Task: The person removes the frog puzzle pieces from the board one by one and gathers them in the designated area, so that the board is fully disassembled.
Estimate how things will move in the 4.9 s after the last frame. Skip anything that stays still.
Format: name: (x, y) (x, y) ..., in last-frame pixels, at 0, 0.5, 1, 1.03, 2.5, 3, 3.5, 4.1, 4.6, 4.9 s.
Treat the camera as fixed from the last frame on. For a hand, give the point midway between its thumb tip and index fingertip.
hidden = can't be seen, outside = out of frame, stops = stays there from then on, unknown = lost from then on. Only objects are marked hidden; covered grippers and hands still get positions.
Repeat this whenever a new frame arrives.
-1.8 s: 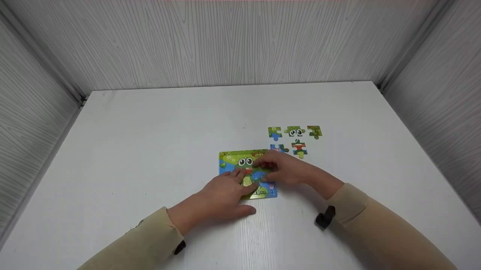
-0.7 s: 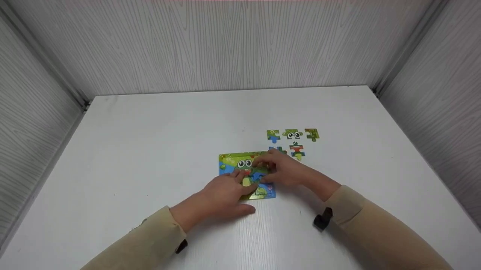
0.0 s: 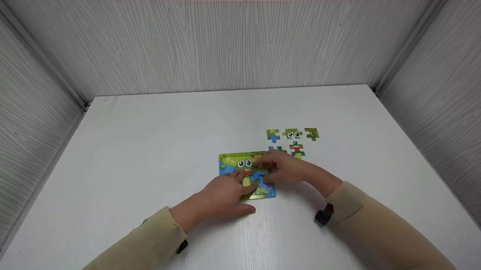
blue and green side puzzle piece: (259, 175) (260, 174) (266, 162) (266, 161) (317, 143) (319, 147) stops
right hand: (254, 171) (255, 169) (264, 157) (265, 156) (316, 140) (319, 142) stops

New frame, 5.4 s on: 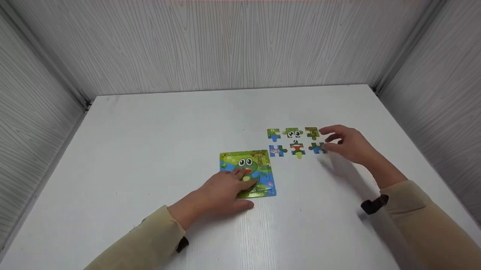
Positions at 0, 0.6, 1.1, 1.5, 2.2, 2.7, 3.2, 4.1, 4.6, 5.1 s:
left hand: (253, 188) (235, 178) (223, 178) stops
right hand: (317, 136) (275, 147) (240, 168) (233, 177) stops

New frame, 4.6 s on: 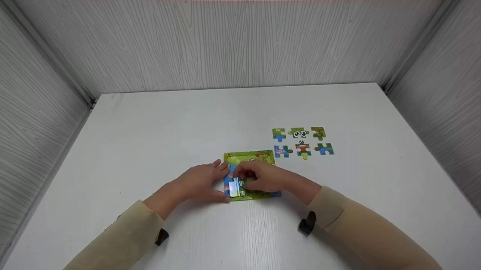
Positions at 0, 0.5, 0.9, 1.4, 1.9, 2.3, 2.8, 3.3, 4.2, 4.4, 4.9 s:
blue lily pad corner puzzle piece: (237, 187) (236, 187) (237, 187) (237, 187) (248, 174) (269, 167) (283, 167) (288, 172) stops
right hand: (236, 178) (235, 179) (236, 178) (237, 177) (247, 162) (267, 155) (281, 156) (287, 161) stops

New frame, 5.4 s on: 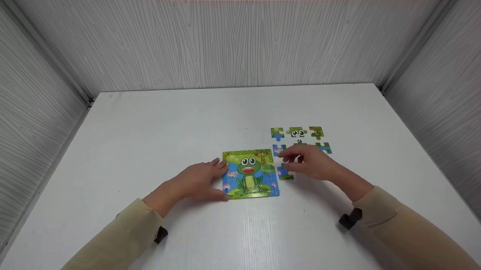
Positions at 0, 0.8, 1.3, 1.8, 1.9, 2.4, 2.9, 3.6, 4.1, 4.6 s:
right hand: (278, 159) (249, 176) (249, 179) (249, 179) (248, 178) (249, 180) stops

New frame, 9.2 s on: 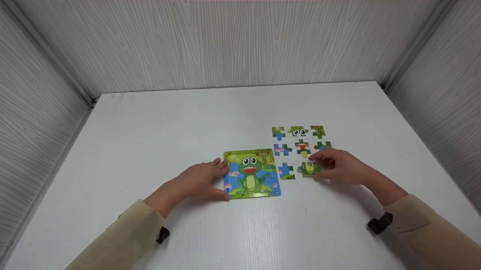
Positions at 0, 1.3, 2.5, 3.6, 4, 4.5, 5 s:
right hand: (309, 165) (308, 167) (307, 160) (265, 178) stops

